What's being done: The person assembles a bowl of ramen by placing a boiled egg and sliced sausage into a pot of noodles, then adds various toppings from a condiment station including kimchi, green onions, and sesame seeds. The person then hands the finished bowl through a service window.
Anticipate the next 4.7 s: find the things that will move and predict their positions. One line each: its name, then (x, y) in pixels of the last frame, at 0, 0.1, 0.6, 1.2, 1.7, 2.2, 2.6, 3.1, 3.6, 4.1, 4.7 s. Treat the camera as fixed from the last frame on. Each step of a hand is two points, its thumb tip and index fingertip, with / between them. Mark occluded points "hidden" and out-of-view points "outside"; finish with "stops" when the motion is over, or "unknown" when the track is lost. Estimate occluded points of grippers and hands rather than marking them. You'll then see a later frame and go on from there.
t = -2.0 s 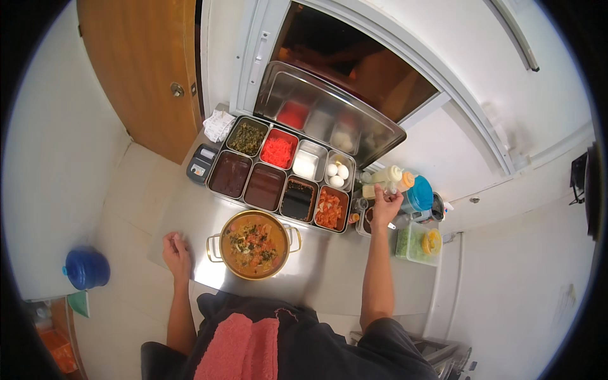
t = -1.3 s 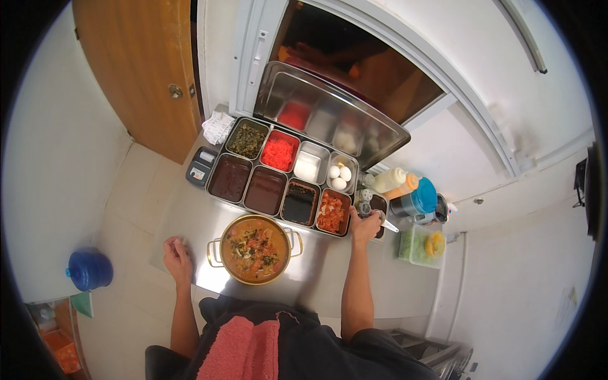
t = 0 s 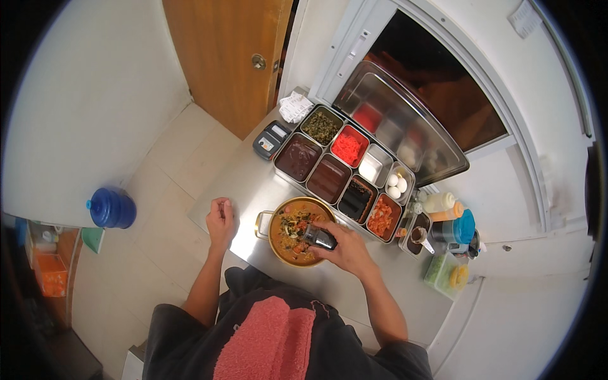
gold two-handled pot of ramen: (301, 231) (301, 231) (301, 231) (301, 231) (301, 232) (300, 232) (289, 238) (272, 218) (301, 156) (327, 126) (340, 111)
shaker of dark seasoning: (320, 237) (321, 243) (370, 243) (425, 224) (407, 219) stops
sliding window panel: (427, 92) (427, 92) (427, 92) (427, 92) (427, 92) (426, 94) (425, 93) (431, 115) (446, 131) (450, 145) (448, 155)
large rectangular steel lid: (401, 123) (401, 123) (401, 123) (401, 123) (401, 123) (397, 126) (401, 128) (408, 140) (423, 155) (430, 163) (430, 171)
left hand: (228, 202)/(227, 202) (228, 202)/(228, 203) (226, 202)/(227, 203) (241, 206)/(244, 213) (261, 211)/(262, 220) (258, 221)/(261, 229) (244, 232)/(248, 240) (222, 218)/(229, 227) (247, 160)/(253, 171) (279, 127)/(284, 139) (292, 111)/(296, 118)
right hand: (313, 255)/(315, 229) (315, 252)/(317, 227) (363, 251)/(373, 228) (417, 215)/(428, 222) (405, 214)/(424, 219) (454, 162)/(466, 149) (458, 164)/(467, 156) (469, 175)/(477, 167) (478, 191)/(486, 183) (481, 199)/(489, 191) (479, 201)/(487, 192)

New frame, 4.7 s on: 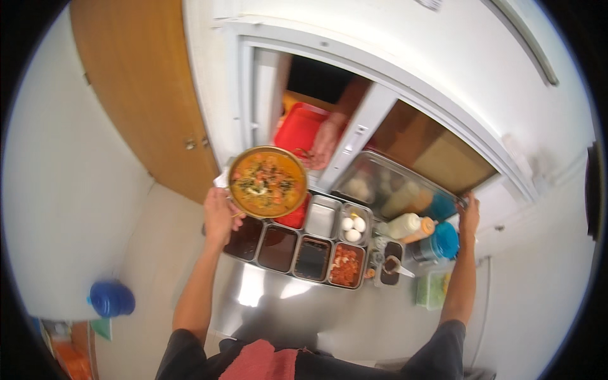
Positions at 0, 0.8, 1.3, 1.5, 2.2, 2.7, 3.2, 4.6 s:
gold two-handled pot of ramen: (267, 181) (298, 155) (322, 132) (331, 123) (354, 90) hidden hidden hidden
sliding window panel: (413, 168) (430, 172) (435, 174) (434, 173) (430, 168) (395, 145) (369, 123) (378, 139)
large rectangular steel lid: (397, 190) (414, 192) (417, 194) (417, 194) (412, 195) (382, 177) (342, 161) (348, 164)
left hand: (221, 189)/(229, 194) (256, 162)/(263, 167) (287, 133)/(292, 139) (297, 124)/(305, 130) (267, 156)/(276, 163) (208, 249)/(219, 249) (202, 252)/(212, 248) (352, 316)/(352, 307)
right hand: (459, 205)/(466, 194) (471, 206)/(478, 197) (475, 210)/(481, 202) (474, 211)/(480, 202) (471, 208)/(478, 200) (448, 194)/(455, 185) (417, 175)/(424, 165) (410, 276)/(415, 266)

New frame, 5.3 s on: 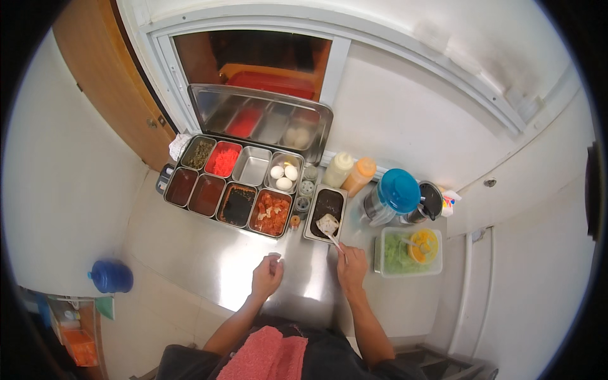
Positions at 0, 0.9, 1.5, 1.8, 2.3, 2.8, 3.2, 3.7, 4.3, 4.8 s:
white plastic spatula: (330, 228) (338, 228) (444, 196) (436, 201) (430, 200) stops
small metal spoon: (414, 244) (414, 244) (414, 244) (414, 244) (414, 244) (414, 244) (414, 244) (438, 250) (454, 221) (430, 204)
right hand: (340, 250)/(340, 244) (348, 249)/(344, 247) (450, 209)/(451, 207) (436, 208)/(438, 205) (433, 206)/(438, 201) (448, 250)/(449, 246) (416, 253)/(421, 245) (447, 246)/(443, 246) (457, 232)/(456, 227) (433, 208)/(435, 203)

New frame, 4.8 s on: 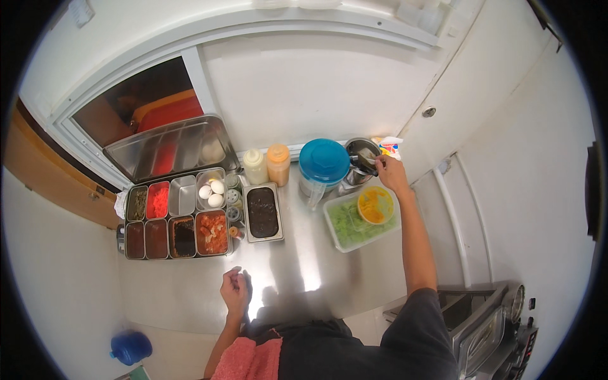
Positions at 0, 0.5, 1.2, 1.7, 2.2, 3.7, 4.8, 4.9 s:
orange sauce squeeze bottle: (278, 163) (278, 163) (278, 163) (279, 164) (273, 165) (265, 158) stops
clear pitcher with blue lid: (322, 168) (322, 168) (322, 168) (322, 168) (322, 168) (319, 168) (306, 177) (307, 178)
left hand: (240, 275)/(237, 271) (245, 274)/(241, 270) (250, 272)/(243, 267) (248, 273)/(242, 270) (247, 272)/(242, 269) (322, 194)/(307, 193) (316, 204)/(298, 207) (318, 207)/(301, 209)
right hand: (375, 162)/(376, 156) (394, 180)/(396, 166) (301, 162)/(300, 127) (273, 170)/(277, 138) (265, 171)/(270, 149) (388, 200)/(386, 197) (386, 202)/(384, 199) (392, 197)/(392, 194)

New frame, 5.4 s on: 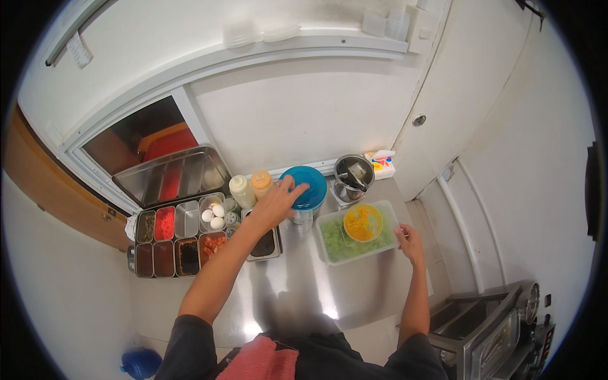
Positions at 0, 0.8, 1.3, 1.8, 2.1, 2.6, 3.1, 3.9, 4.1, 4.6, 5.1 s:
white plastic spatula: (357, 171) (357, 171) (357, 171) (357, 171) (356, 166) (368, 166) (419, 191) outside outside outside hidden
clear plastic box of lettuce: (357, 233) (359, 239) (322, 237) (318, 230) (318, 230) (318, 230) (318, 230) (318, 230) (318, 230) hidden hidden
clear bowl with yellow egg residue: (363, 223) (364, 231) (320, 228) (314, 224) (314, 224) (319, 219) (322, 228) (322, 337) (365, 364) outside outside
round steel utensil holder: (352, 178) (352, 178) (352, 178) (352, 178) (347, 170) (355, 171) (405, 198) outside outside outside hidden
white paper napkin: (336, 195) hidden hidden hidden hidden hidden (379, 218) (372, 377) outside outside outside
left hand: (290, 214)/(306, 187) (324, 203)/(304, 167) (287, 190)/(273, 178) (286, 269)/(286, 263) (302, 245)/(301, 250) (309, 230)/(307, 237) (306, 237)/(305, 240) (314, 335)/(309, 335) (365, 364)/(360, 361) outside outside
right hand: (397, 229)/(397, 226) (399, 241)/(400, 238) (364, 238)/(366, 235) (376, 183)/(373, 188) (366, 173)/(363, 179) (373, 175)/(368, 169) (425, 202)/(418, 196) outside outside outside outside

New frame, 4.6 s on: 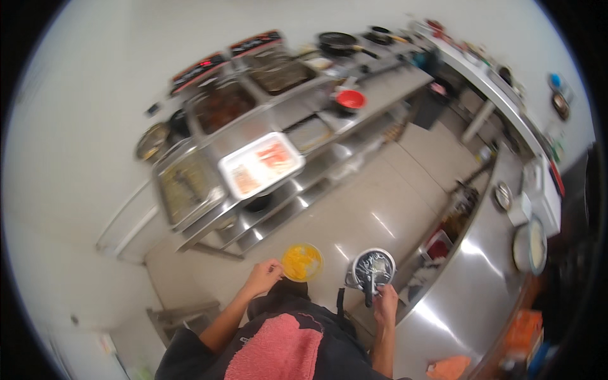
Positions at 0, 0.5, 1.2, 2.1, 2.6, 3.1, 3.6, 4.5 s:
white plastic spatula: (379, 265) (443, 202) (495, 139) (531, 128) (544, 133) (536, 152) (535, 150) hidden
clear bowl with yellow egg residue: (301, 262) (381, 196) (447, 140) (497, 145) (510, 160) (505, 151) (506, 155) (517, 165)
round steel utensil holder: (372, 269) (438, 204) (491, 140) (528, 128) (542, 134) (534, 152) stops
white paper napkin: (351, 278) (416, 209) (477, 144) (517, 132) (529, 140) (524, 130) (521, 128) (484, 100)
left hand: (280, 267)/(280, 270) (377, 181)/(373, 185) (451, 122)/(450, 125) (509, 119)/(513, 124) (524, 134)/(527, 140) (521, 128)/(522, 130) (521, 129)/(520, 128) (481, 97)/(480, 93)
right hand: (381, 286)/(380, 287) (435, 230)/(435, 229) (490, 159)/(489, 159) (530, 141)/(528, 141) (545, 146)/(543, 146) (533, 161)/(532, 162) (528, 149)/(525, 151) (523, 174)/(522, 176)

